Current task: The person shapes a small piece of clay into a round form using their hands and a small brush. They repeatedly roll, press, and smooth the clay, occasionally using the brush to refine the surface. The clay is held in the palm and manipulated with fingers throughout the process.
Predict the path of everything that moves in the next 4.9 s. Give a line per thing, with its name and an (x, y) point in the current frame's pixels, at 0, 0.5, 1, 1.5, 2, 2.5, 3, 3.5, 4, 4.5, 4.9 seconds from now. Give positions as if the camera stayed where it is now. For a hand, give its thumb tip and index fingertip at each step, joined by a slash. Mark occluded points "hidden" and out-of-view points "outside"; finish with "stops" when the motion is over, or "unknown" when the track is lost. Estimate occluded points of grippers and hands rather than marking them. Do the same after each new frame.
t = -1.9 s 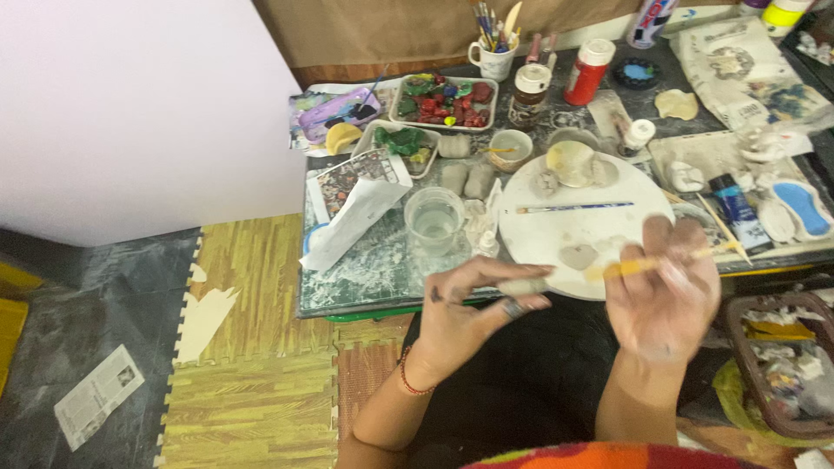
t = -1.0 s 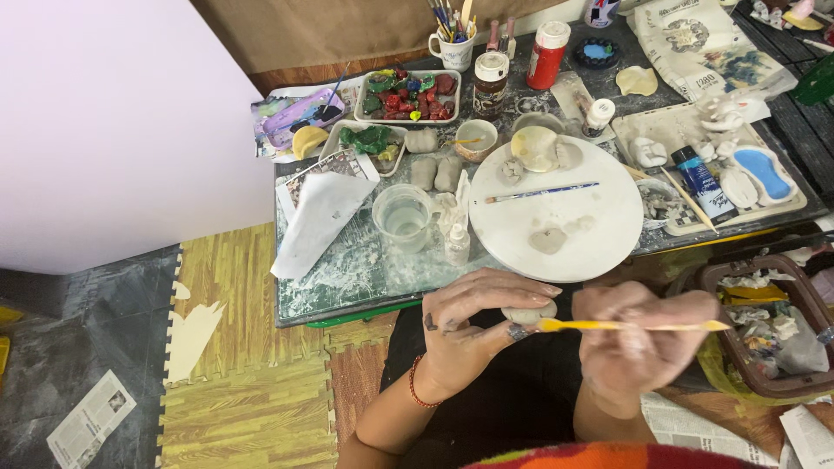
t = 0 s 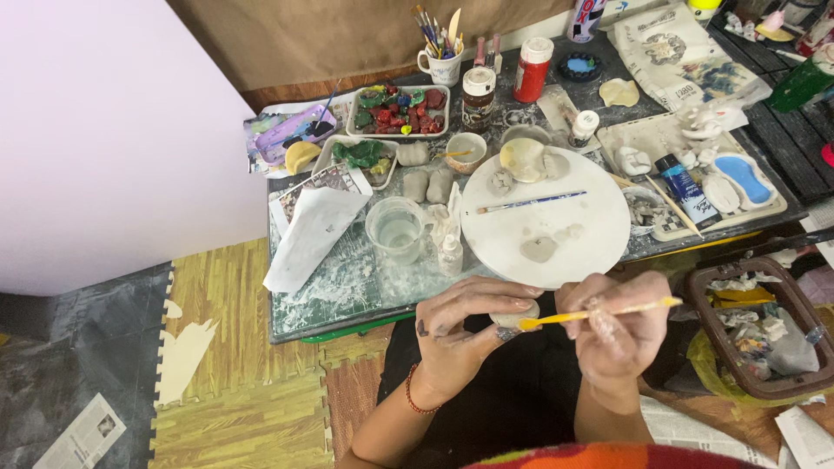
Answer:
small grey clay disc: (513, 317) (514, 319) (524, 317) (523, 314) (522, 309) (518, 298) (512, 294) (507, 295) (504, 315) (507, 300) (501, 291)
yellow sculpting tool: (601, 313) (631, 313) (609, 336) (623, 315) (597, 340) (593, 314) (614, 307) (592, 295) (615, 295) (579, 304) (570, 341)
left hand: (529, 325)/(524, 304) (534, 337)/(524, 306) (534, 330)/(532, 305) (525, 319)/(532, 295) (525, 311)/(520, 292) (520, 303)/(521, 280) (527, 307)/(518, 280) (518, 312)/(514, 286) (522, 332)/(512, 306) (505, 316)/(501, 285) (481, 297)/(512, 278)
right hand: (604, 309)/(613, 295) (636, 317)/(648, 307) (607, 330)/(627, 322) (620, 316)/(635, 306) (598, 338)/(616, 326) (591, 323)/(604, 309) (613, 304)/(623, 294) (592, 288)/(606, 284) (624, 291)/(620, 288) (587, 299)/(593, 293) (574, 349)/(595, 332)

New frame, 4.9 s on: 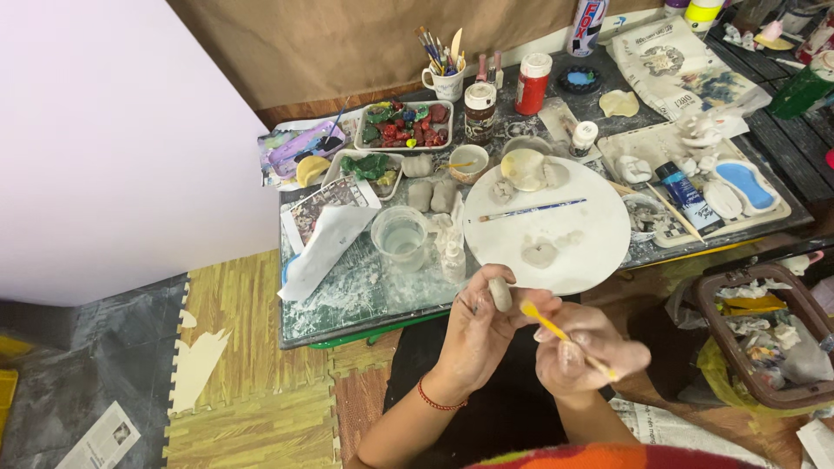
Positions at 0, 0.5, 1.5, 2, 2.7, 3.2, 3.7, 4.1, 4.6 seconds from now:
small grey clay disc: (500, 294) (498, 287) (492, 304) (493, 295) (489, 295) (492, 290) (509, 284) stops
yellow sculpting tool: (569, 341) (582, 329) (548, 363) (527, 353) (521, 346) (525, 362) (565, 346) (586, 323) (565, 349)
left hand: (481, 300)/(511, 282) (487, 288)/(516, 284) (478, 310)/(506, 306) (479, 294)/(503, 299) (470, 286)/(513, 295) (471, 270)/(503, 296) (498, 277)/(515, 260) (509, 292)/(520, 267) (504, 293)/(511, 269)
right hand: (573, 349)/(594, 333) (586, 329)/(609, 319) (541, 359)/(557, 354) (522, 345)/(538, 348) (517, 343)/(537, 345) (521, 353)/(528, 352) (564, 348)/(585, 332) (587, 315)/(604, 315) (561, 337)/(582, 341)

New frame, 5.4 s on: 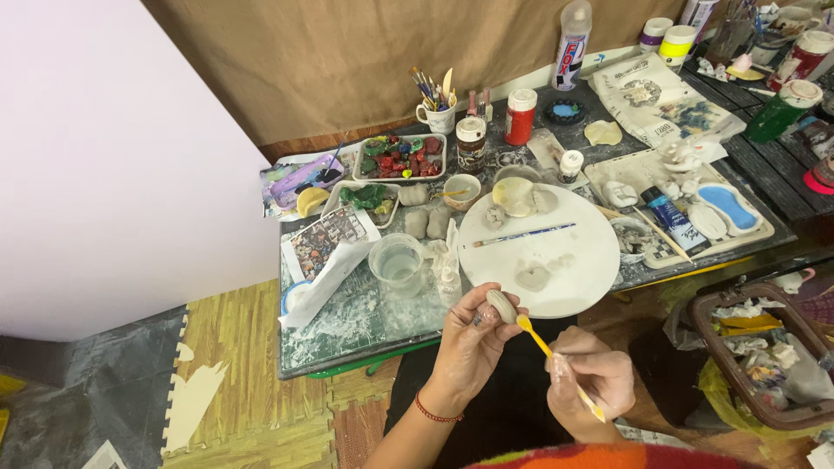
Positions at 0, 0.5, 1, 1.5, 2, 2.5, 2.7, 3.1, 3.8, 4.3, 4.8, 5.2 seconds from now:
small grey clay disc: (502, 306) (500, 311) (500, 308) (501, 308) (502, 306) (514, 326) (518, 326) (519, 330) (520, 330) (398, 310) (363, 287) (438, 279)
yellow sculpting tool: (560, 367) (545, 369) (565, 385) (567, 377) (582, 364) (596, 333) (602, 339) (591, 331) (599, 333) (494, 262) (509, 262) (525, 262)
left hand: (494, 315)/(498, 289) (490, 321)/(499, 295) (497, 315)/(500, 284) (492, 316)/(497, 293) (494, 311)/(506, 290) (518, 338)/(493, 316) (526, 339)/(493, 304) (523, 339)/(482, 314) (526, 339)/(477, 314) (411, 308)/(358, 290) (375, 295)/(326, 277) (449, 292)/(400, 264)
right hand: (558, 360)/(576, 361) (538, 356)/(556, 356) (563, 360)/(577, 371) (566, 367)/(583, 371) (579, 362)/(596, 351) (605, 331)/(600, 332) (600, 327)/(607, 329) (586, 317)/(595, 323) (596, 314)/(606, 324) (482, 259)/(487, 261) (394, 258)/(407, 253) (540, 249)/(531, 258)

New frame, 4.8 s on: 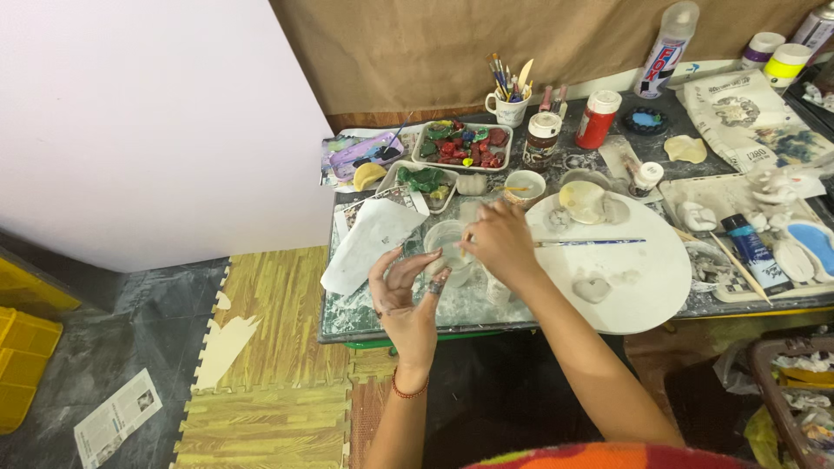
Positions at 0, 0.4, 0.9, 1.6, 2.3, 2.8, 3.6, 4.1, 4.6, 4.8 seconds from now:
small grey clay disc: (437, 266) (526, 272) (569, 298) (574, 309) (573, 306) (582, 310) (499, 296) (477, 289) hidden hidden
yellow sculpting tool: (600, 268) (629, 271) (673, 308) (671, 300) (700, 307) (655, 318) (624, 269) (630, 269) (637, 265) (637, 265)
left hand: (446, 275)/(403, 249) (532, 288)/(492, 249) (564, 309)/(537, 277) (568, 316)/(542, 284) (574, 314)/(526, 243) (582, 322)/(546, 248) (470, 248)/(510, 211) (443, 251)/(469, 210) (532, 266)/(565, 225) (531, 249)/(563, 213)
right hand: (458, 243)/(471, 240) (652, 260)/(635, 268) (690, 301)/(670, 299) (693, 292)/(675, 294) (713, 326)/(686, 301) (576, 322)/(638, 333) (601, 295)/(608, 279) (635, 272)/(643, 257) (551, 271)/(532, 219) (562, 265)/(567, 206)

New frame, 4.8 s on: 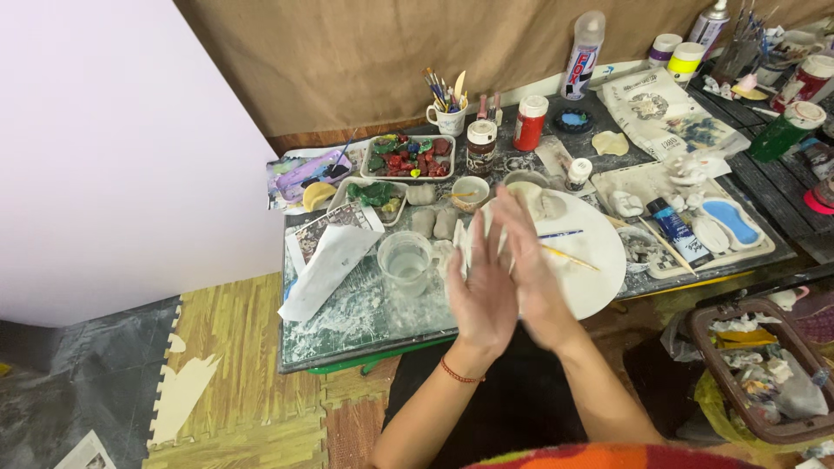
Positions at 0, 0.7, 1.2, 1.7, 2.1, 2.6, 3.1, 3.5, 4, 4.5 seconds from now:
small grey clay disc: hidden hidden (519, 316) (548, 305) (554, 318) (535, 313) (540, 313) (542, 295) (522, 306) (431, 335)
left hand: (462, 254)/(490, 215) (484, 253)/(520, 210) (476, 246)/(525, 203) (544, 324)/(554, 304) (549, 330)/(556, 307) (547, 327)/(546, 311) (551, 325)/(551, 312) (521, 277)/(554, 239) (491, 241)/(550, 212) (397, 291)/(432, 250)
right hand: (485, 267)/(487, 209) (498, 299)/(475, 238) (515, 337)/(518, 297) (539, 323)/(551, 291) (539, 322)/(568, 300) (535, 324)/(561, 308) (540, 325)/(561, 307) (534, 311)/(563, 286) (517, 330)/(527, 290) (433, 360)/(429, 327)

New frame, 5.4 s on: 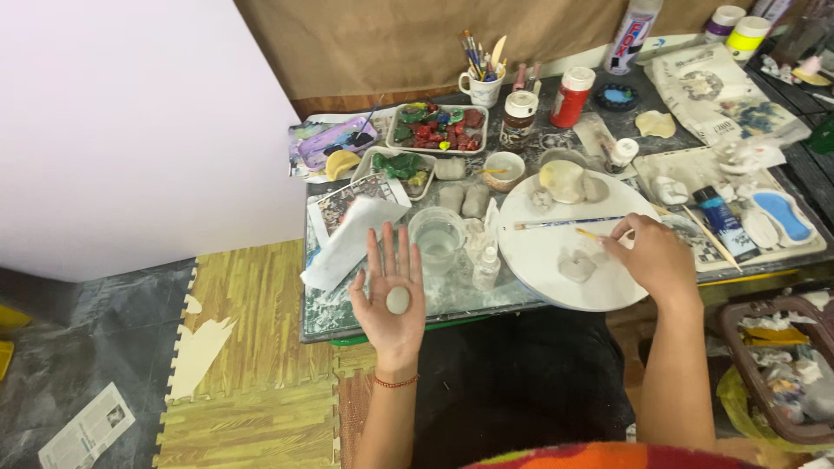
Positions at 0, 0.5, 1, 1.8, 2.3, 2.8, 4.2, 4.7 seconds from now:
small grey clay disc: (397, 300) (389, 295) (404, 294) (520, 310) (513, 310) (512, 306) (420, 282) (508, 307)
yellow sculpting tool: (606, 241) (526, 223) (486, 218) (577, 323) (598, 317) (577, 318) (613, 259) (613, 259)
left hand: (360, 271)/(371, 226) (347, 269)/(360, 225) (358, 260)/(385, 213) (472, 254)/(527, 216) (471, 256)/(519, 217) (472, 251)/(512, 217) (372, 245)/(396, 190) (476, 251)/(514, 201)
right hand: (603, 244)/(618, 237) (527, 231)/(533, 223) (479, 221)/(483, 214) (590, 317)/(604, 317) (601, 313)/(613, 317) (588, 313)/(599, 313) (475, 269)/(478, 265) (516, 363)/(518, 307)

